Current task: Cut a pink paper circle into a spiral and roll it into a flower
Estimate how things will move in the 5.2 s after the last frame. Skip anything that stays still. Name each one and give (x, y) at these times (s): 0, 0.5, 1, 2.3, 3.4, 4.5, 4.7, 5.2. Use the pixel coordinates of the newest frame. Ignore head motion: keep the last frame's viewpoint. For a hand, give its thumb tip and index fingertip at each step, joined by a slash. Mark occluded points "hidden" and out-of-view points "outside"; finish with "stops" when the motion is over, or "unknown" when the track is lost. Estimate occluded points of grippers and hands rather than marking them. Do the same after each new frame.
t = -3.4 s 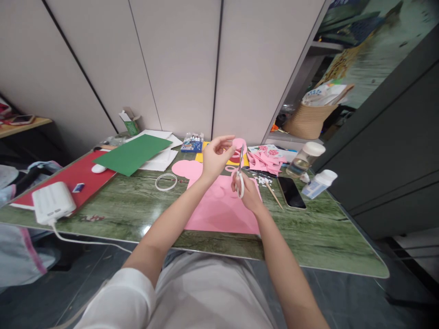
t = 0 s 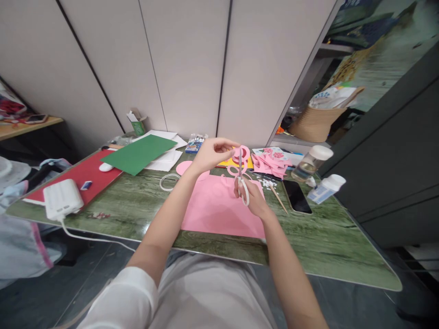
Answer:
pink paper circle cut into a spiral: (241, 155) (229, 161) (220, 169) (226, 194) stops
white-handled scissors: (242, 179) (238, 182) (238, 187) (255, 190) (264, 194) stops
left hand: (236, 153)/(239, 148) (228, 155)/(233, 151) (219, 162)/(229, 159) (220, 192)/(220, 190) (217, 176)/(225, 190) (221, 193)/(224, 188) (221, 196)/(225, 188) (219, 197)/(226, 184)
right hand: (238, 184)/(237, 192) (235, 187)/(237, 197) (238, 192)/(243, 201) (248, 187)/(252, 195) (230, 189)/(237, 194) (232, 185)/(227, 179) (230, 187)/(226, 182) (226, 196)/(225, 190)

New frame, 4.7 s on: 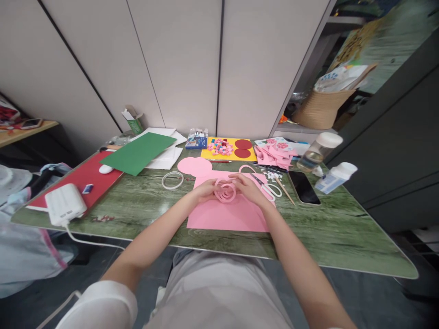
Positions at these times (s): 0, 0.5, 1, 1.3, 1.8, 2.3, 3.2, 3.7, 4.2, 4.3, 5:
pink paper circle cut into a spiral: (226, 189) (227, 188) (226, 187) (225, 200) (222, 189) (220, 186) (226, 184) (229, 192) (232, 201) (231, 198) (232, 192)
left hand: (225, 192)/(229, 183) (224, 193)/(230, 179) (226, 190)/(227, 187) (219, 203)/(218, 201) (218, 192)/(220, 191) (216, 189)/(218, 186) (221, 184)/(225, 180) (221, 178)/(230, 184) (225, 200)/(231, 195) (225, 197)/(231, 194) (226, 195)/(232, 182)
right hand: (235, 182)/(229, 177) (231, 192)/(229, 185) (234, 189)/(232, 185) (241, 189)/(230, 180) (241, 186)/(234, 182) (242, 181)/(242, 180) (238, 183)/(233, 177) (233, 189)/(231, 185) (243, 175)/(237, 179) (241, 175)/(234, 184) (239, 187)/(238, 180)

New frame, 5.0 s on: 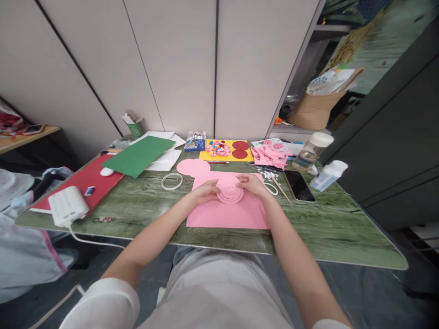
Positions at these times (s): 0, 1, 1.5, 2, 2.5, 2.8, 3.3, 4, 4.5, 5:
thin white tape roll: (172, 181) (172, 181) (172, 181) (172, 181) (172, 181) (169, 182) (174, 182) (221, 175) (221, 172) (215, 170)
left hand: (223, 194)/(229, 182) (226, 194)/(233, 182) (222, 192)/(230, 179) (223, 192)/(229, 178) (193, 179)/(192, 172) (185, 184)/(183, 177) (189, 181)/(190, 179) (222, 187)/(226, 175) (223, 184)/(228, 174) (220, 180)/(225, 173)
right hand: (236, 186)/(235, 180) (239, 181)/(237, 177) (238, 183)/(236, 177) (241, 179)/(237, 176) (245, 177)/(239, 174) (233, 190)/(229, 191) (234, 189)/(229, 191) (232, 179)/(227, 172) (235, 179)/(228, 165) (233, 179)/(225, 174)

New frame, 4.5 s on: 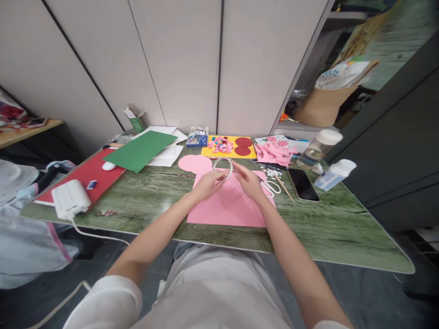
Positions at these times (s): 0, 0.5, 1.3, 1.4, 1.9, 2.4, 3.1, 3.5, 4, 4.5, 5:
thin white tape roll: (223, 169) (217, 167) (217, 170) (217, 171) (218, 170) (196, 162) (191, 169) stops
small white piece of tape: hidden hidden hidden hidden hidden (243, 166) (226, 180) (231, 195) (229, 188) (232, 192) (231, 185)
left hand: (225, 181)/(231, 170) (222, 177)/(227, 170) (222, 179)/(227, 173) (222, 180)/(227, 174) (225, 179)/(227, 176) (207, 169)/(208, 167) (228, 180)/(227, 186) (229, 194)/(228, 198) (226, 190)/(227, 191) (224, 188)/(229, 188) (222, 192)/(227, 187)
right hand: (237, 177)/(230, 162) (235, 176)/(228, 171) (231, 177)/(228, 176) (231, 178)/(229, 178) (228, 179)/(229, 179) (246, 168)/(244, 168) (236, 190)/(228, 182) (241, 195)/(237, 191) (235, 189)/(231, 188) (237, 192)/(235, 192) (233, 182)/(232, 186)

